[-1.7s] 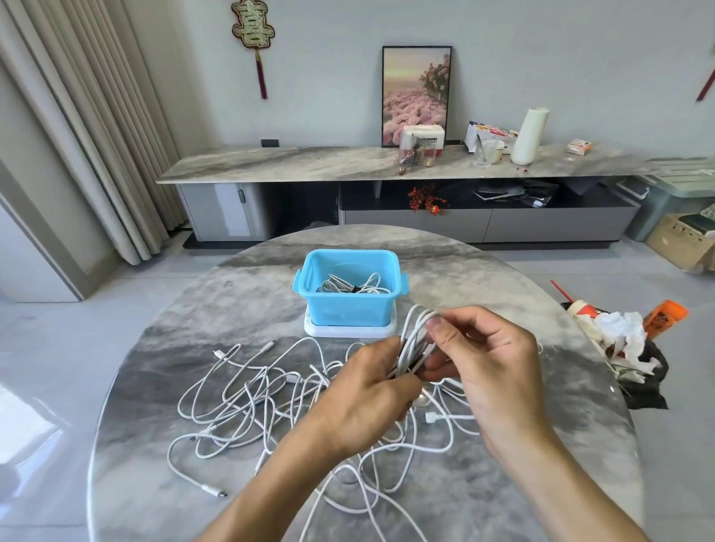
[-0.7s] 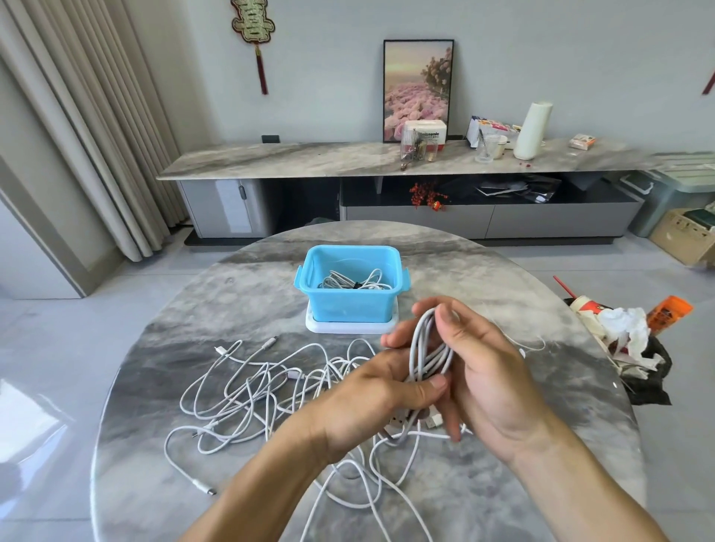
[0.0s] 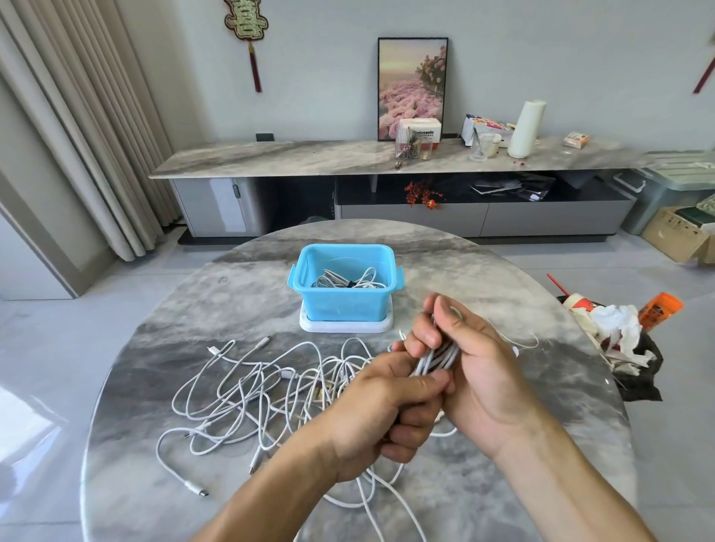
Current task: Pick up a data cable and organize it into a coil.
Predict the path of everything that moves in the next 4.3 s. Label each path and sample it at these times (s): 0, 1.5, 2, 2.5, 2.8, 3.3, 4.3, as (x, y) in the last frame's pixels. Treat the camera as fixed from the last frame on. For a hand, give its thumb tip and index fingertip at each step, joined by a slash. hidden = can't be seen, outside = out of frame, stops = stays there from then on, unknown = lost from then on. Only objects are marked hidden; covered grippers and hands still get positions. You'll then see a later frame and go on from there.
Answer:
white data cable: (433, 360) (308, 253) (368, 307) (401, 338) (381, 301) (382, 307) (424, 339)
left hand: (445, 369)/(442, 387) (312, 262)/(325, 313) (365, 317)/(347, 343) (423, 350)/(378, 381) (389, 309)/(380, 363) (393, 318)/(403, 347) (439, 353)/(432, 383)
right hand: (434, 303)/(424, 309) (400, 361)/(391, 335) (457, 310)/(451, 335) (519, 280)/(527, 257) (453, 306)/(447, 297) (402, 342)/(401, 336) (418, 307)/(406, 346)

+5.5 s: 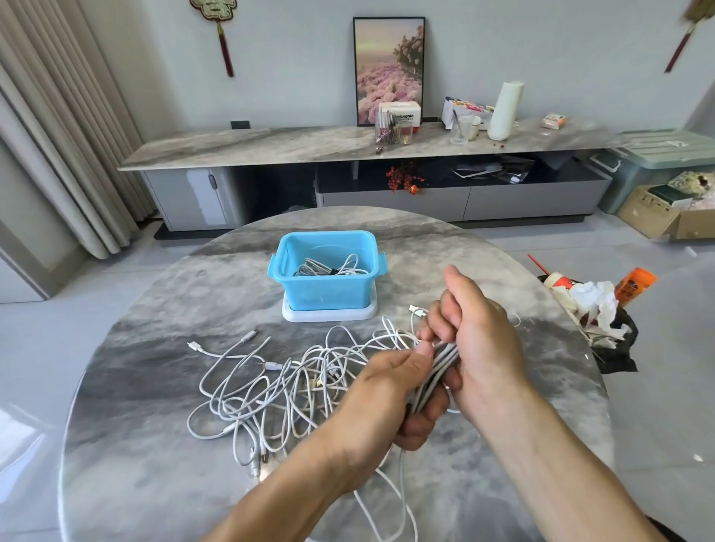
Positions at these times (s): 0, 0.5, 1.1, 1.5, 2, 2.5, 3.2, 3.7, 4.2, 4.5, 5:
white data cable: (436, 371) (420, 320) (268, 231) (394, 313) (381, 303) (390, 318) (421, 339) (431, 353) (415, 400) (443, 369) (434, 371)
left hand: (432, 339)/(452, 387) (405, 304)/(409, 351) (276, 257)/(283, 293) (386, 329)/(368, 362) (386, 313)/(388, 349) (398, 336)/(391, 373) (434, 364)/(423, 384) (442, 367)/(436, 392) (456, 392)/(435, 426) (454, 371)/(446, 399) (434, 363)/(432, 406)
right hand: (442, 269)/(458, 325) (402, 284)/(372, 304) (383, 372)/(399, 394) (448, 283)/(423, 303) (428, 298)/(408, 291) (413, 300)/(407, 291) (414, 293)/(394, 282) (427, 276)/(406, 284) (424, 274)/(453, 330) (476, 278)/(469, 322) (447, 261)/(444, 320)

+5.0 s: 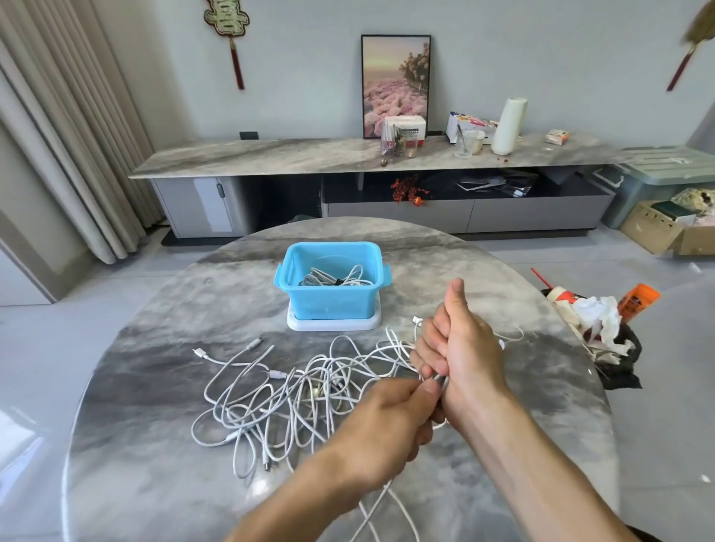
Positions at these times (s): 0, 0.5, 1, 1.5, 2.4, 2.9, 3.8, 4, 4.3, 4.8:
white data cable: (439, 383) (311, 270) (370, 298) (400, 350) (424, 387) (417, 380) (418, 401) (425, 408) (436, 399) (447, 345)
left hand: (439, 375)/(436, 419) (299, 275)/(320, 304) (369, 325)/(350, 342) (433, 375)/(426, 385) (454, 423)/(443, 419) (444, 388)/(437, 423) (454, 413)/(436, 431) (460, 413)/(446, 446) (459, 400)/(447, 424) (442, 358)/(428, 389)
right hand: (452, 276)/(449, 333) (322, 407)/(323, 404) (432, 325)/(429, 351) (427, 319)/(420, 342) (391, 330)/(395, 348) (391, 323)/(376, 309) (415, 293)/(415, 318) (449, 276)/(452, 332) (459, 272)/(464, 331) (464, 249)/(446, 293)

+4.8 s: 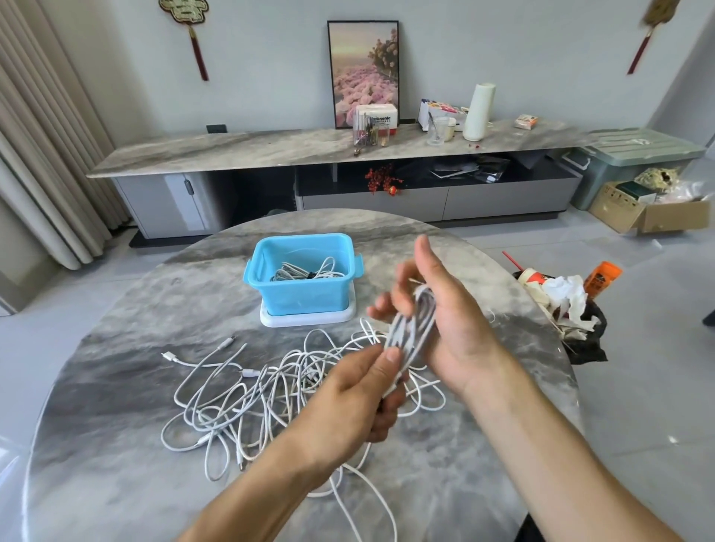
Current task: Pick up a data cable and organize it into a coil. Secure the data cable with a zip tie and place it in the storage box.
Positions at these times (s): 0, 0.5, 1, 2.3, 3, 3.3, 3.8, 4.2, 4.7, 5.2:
white data cable: (408, 333) (346, 298) (354, 301) (314, 281) (323, 292) (347, 306) (429, 312) (618, 367) (632, 381) outside
thin white twist tie: (492, 317) (492, 317) (451, 304) (258, 301) hidden hidden hidden hidden hidden hidden
left hand: (404, 346)/(392, 378) (344, 311)/(354, 333) (351, 314)/(362, 336) (316, 298)/(335, 324) (321, 307)/(334, 329) (343, 317)/(355, 342) (425, 326)/(432, 356) (602, 376)/(606, 411) (614, 385)/(613, 420) outside
right hand: (419, 236)/(405, 281) (504, 323)/(503, 334) (487, 318)/(501, 326) (323, 311)/(315, 297) (429, 273)/(419, 286) (395, 307)/(396, 325) (440, 319)/(447, 338) (616, 388)/(605, 396) (634, 411)/(621, 416) outside

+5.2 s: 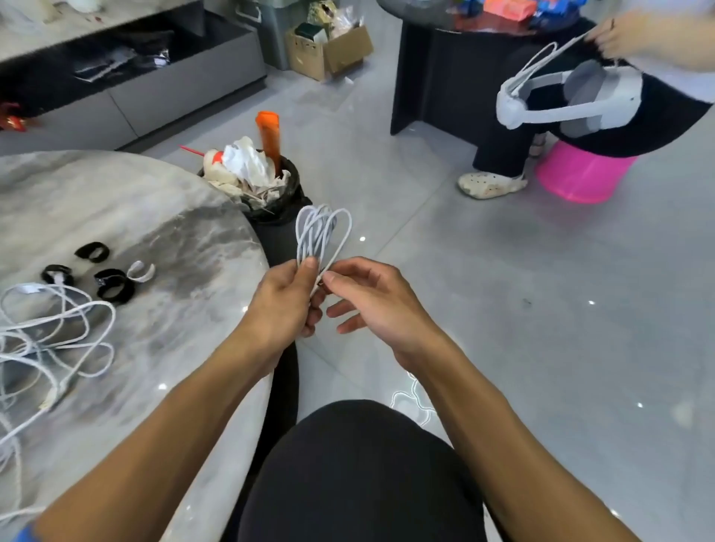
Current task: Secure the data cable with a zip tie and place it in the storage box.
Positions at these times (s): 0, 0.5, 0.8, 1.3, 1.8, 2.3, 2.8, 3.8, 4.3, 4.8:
white data cable: (318, 244) (173, 259) (35, 283) outside outside outside outside outside outside outside
black velcro strap: (116, 291) (116, 291) (116, 291) (116, 291) (116, 291) (101, 293) (54, 312) outside outside outside
black velcro strap: (109, 277) (109, 277) (109, 277) (109, 277) (109, 277) (96, 285) (34, 307) outside outside outside
left hand: (314, 254)/(325, 289) (170, 276)/(187, 307) (43, 300)/(79, 323) outside outside outside outside outside outside outside
right hand: (327, 271)/(320, 276) (182, 287)/(179, 297) (45, 303)/(55, 317) outside (126, 285)/(109, 290) (101, 293)/(97, 291) (19, 293)/(9, 298) outside outside outside

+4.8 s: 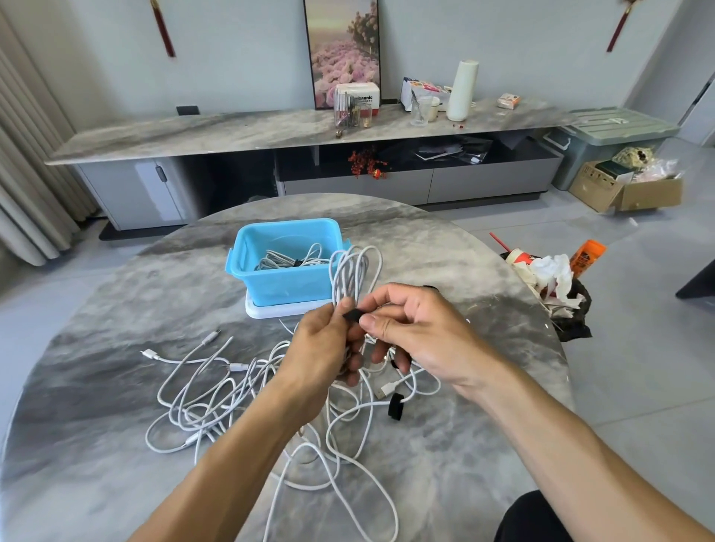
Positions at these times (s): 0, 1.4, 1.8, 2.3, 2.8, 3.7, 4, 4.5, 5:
white data cable: (353, 286) (359, 277) (352, 270) (367, 280) (358, 285) (407, 310) (414, 323) (419, 325) (430, 338)
black velcro strap: (357, 317) (340, 301) (346, 299) (352, 306) (344, 312) (378, 315) (384, 323) (388, 326) (396, 331)
left hand: (351, 302)/(358, 328) (335, 284)/(371, 323) (318, 263)/(333, 308) (336, 276)/(352, 317) (332, 280)/(359, 320) (386, 316)/(379, 339) (390, 322)/(380, 344) (393, 323)/(389, 342) (405, 333)/(398, 351)
right hand: (358, 318)/(356, 315) (353, 305)/(349, 309) (375, 325)/(375, 325) (368, 313)/(365, 312) (354, 317)/(349, 317) (389, 335)/(382, 349) (387, 335)/(384, 343) (402, 344)/(388, 338) (406, 338)/(398, 352)

